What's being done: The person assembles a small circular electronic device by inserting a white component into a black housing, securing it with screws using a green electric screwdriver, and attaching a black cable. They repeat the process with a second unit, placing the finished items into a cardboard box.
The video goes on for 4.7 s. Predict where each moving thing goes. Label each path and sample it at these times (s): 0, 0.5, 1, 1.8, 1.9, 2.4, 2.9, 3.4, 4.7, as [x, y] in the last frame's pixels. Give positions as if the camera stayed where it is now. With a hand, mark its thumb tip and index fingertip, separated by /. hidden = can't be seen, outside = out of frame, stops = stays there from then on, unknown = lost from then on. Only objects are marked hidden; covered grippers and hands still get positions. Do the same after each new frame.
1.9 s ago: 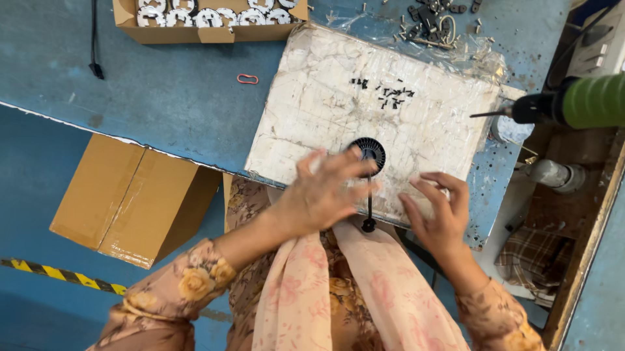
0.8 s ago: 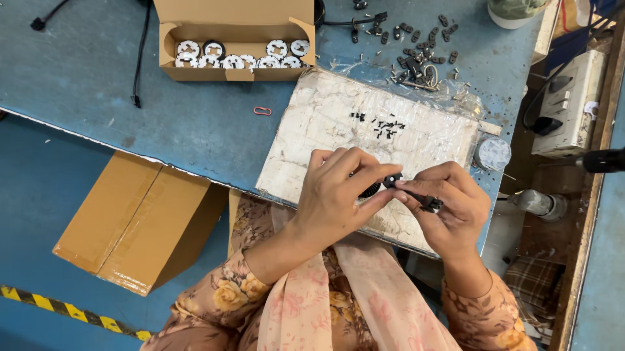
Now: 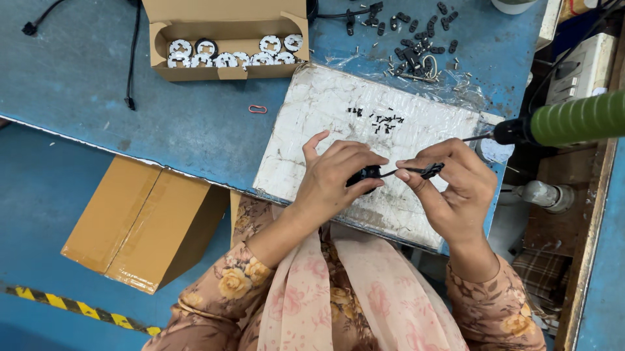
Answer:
green electric screwdriver: [566, 121] [566, 121] [566, 121] [566, 121] [566, 121] [572, 120] [562, 184] [558, 191] [531, 186]
small black screw: hidden hidden hidden hidden hidden hidden hidden [356, 117] [366, 168]
left hand: [382, 187]/[382, 163] [353, 206]/[354, 180] [353, 198]/[355, 183] [353, 186]/[353, 169] [349, 153]/[348, 141] [374, 134]/[376, 130] [351, 112]/[350, 109] [354, 123]/[352, 117] [367, 173]/[367, 148]
right hand: [398, 171]/[405, 161] [378, 195]/[387, 174] [371, 194]/[369, 180] [372, 202]/[375, 184] [395, 212]/[408, 194] [582, 168]/[601, 135] [604, 198]/[607, 150] [613, 225]/[606, 168] outside/[589, 174]

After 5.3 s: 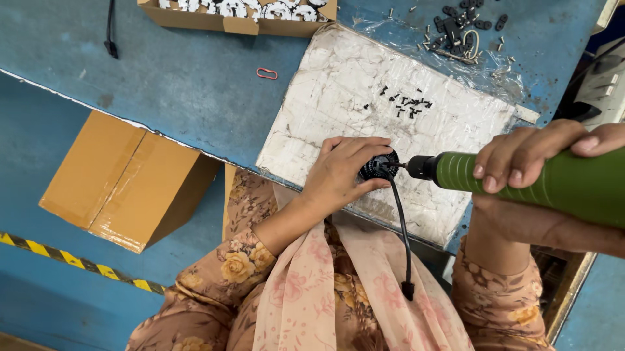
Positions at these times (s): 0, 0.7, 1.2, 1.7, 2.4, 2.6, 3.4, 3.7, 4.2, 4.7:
black round lamp housing with cable: [379, 166] [378, 164] [379, 162] [381, 164] [339, 122] [215, 12] outside outside stops
black round lamp housing with cable and LED chip: hidden hidden hidden hidden outside outside outside outside outside [425, 189]
green electric screwdriver: [527, 178] [483, 166] [400, 128] [435, 166] outside outside outside hidden hidden outside
left hand: [387, 188]/[389, 150] [381, 193]/[385, 143] [381, 184]/[380, 134] [380, 191]/[380, 140] [335, 137]/[332, 105] [188, 5]/[206, 12] outside outside outside [385, 189]/[400, 191]
right hand: outside/[579, 147] [622, 245]/[560, 144] [554, 220]/[510, 149] [584, 254]/[520, 162] outside/[614, 200] outside/[622, 206] outside outside outside outside

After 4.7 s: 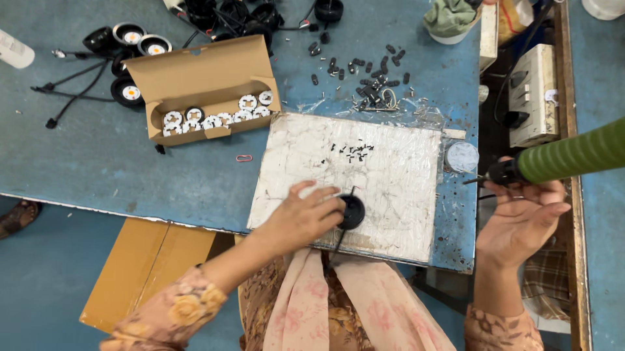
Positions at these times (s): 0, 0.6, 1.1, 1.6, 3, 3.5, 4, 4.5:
black round lamp housing with cable and LED chip: [349, 212] [343, 211] [350, 213] [349, 231] [338, 215] [335, 210] stops
green electric screwdriver: [564, 158] [490, 123] stops
left hand: [330, 221]/[338, 219] [325, 224]/[325, 209] [338, 228]/[337, 214] [342, 247]/[346, 236] [341, 221]/[333, 213] [331, 214]/[325, 212] [333, 207]/[330, 204] [333, 215]/[330, 211]
right hand: [563, 213]/[535, 180] [340, 233]/[357, 191] [329, 234]/[357, 190] [323, 258]/[358, 200] [334, 237]/[344, 185] [337, 235]/[346, 203] [349, 236]/[350, 212] [464, 172]/[467, 165]

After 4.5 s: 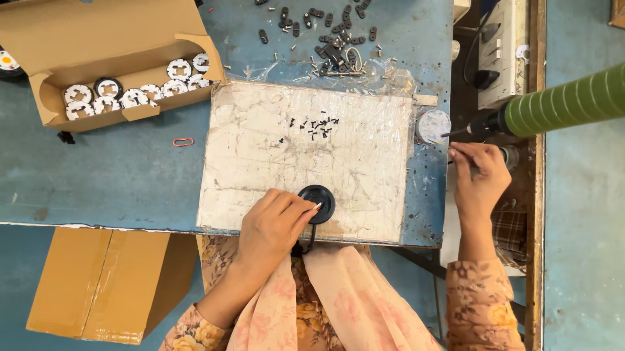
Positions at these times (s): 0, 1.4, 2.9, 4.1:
thin applicator stick: [452, 159] [449, 150] [336, 217] [335, 218]
left hand: [312, 212]/[309, 208] [309, 215]/[306, 209] [309, 228]/[313, 221] [313, 229]/[313, 223]
right hand: [452, 151]/[457, 144] [467, 153]/[465, 152] [356, 218]/[347, 213] [361, 227]/[349, 222]

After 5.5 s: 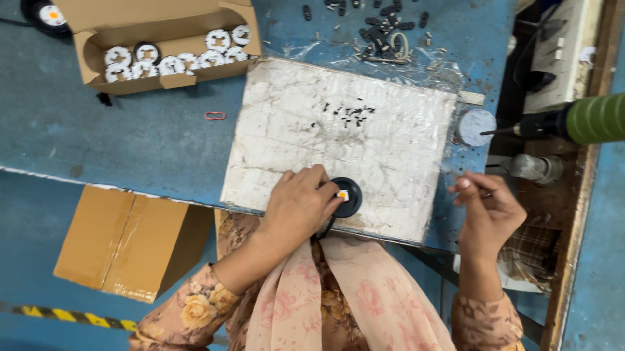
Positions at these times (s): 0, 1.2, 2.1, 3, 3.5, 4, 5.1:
thin applicator stick: [453, 173] [478, 158] stops
left hand: [339, 200]/[331, 195] [338, 202]/[335, 192] [337, 225]/[336, 205] [335, 226]/[336, 200] [332, 224]/[336, 200] [330, 221]/[337, 199] [320, 216]/[339, 203]
right hand: [462, 180]/[464, 174] [431, 181]/[441, 172] [347, 223]/[352, 191] [345, 222]/[349, 191] [347, 222]/[349, 196] [351, 233]/[348, 198] [347, 235]/[349, 198]

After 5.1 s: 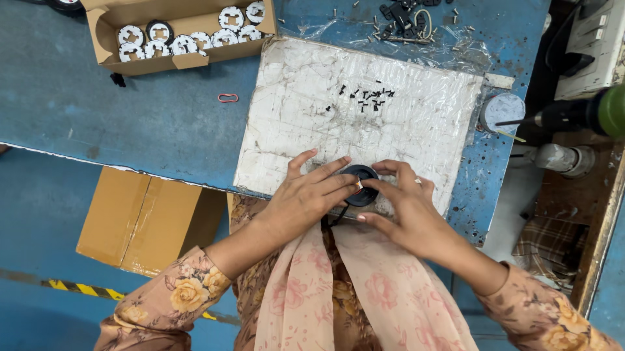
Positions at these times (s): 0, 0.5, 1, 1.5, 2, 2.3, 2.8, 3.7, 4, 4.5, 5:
left hand: [334, 200]/[355, 187] [344, 203]/[348, 183] [338, 203]/[350, 184] [338, 205]/[351, 186] [340, 206]/[351, 184] [340, 205]/[349, 184] [340, 211]/[347, 189] [340, 205]/[353, 191] [339, 210]/[351, 194] [316, 167]/[306, 165] [166, 46]/[136, 31]
right hand: [362, 220]/[365, 183] [377, 213]/[369, 185] [378, 223]/[368, 184] [381, 222]/[368, 187] [365, 229]/[363, 183] [364, 234]/[360, 180] [362, 216]/[374, 164] [353, 210]/[364, 162] [355, 210]/[365, 164] [339, 206]/[361, 160] [340, 203]/[363, 158]

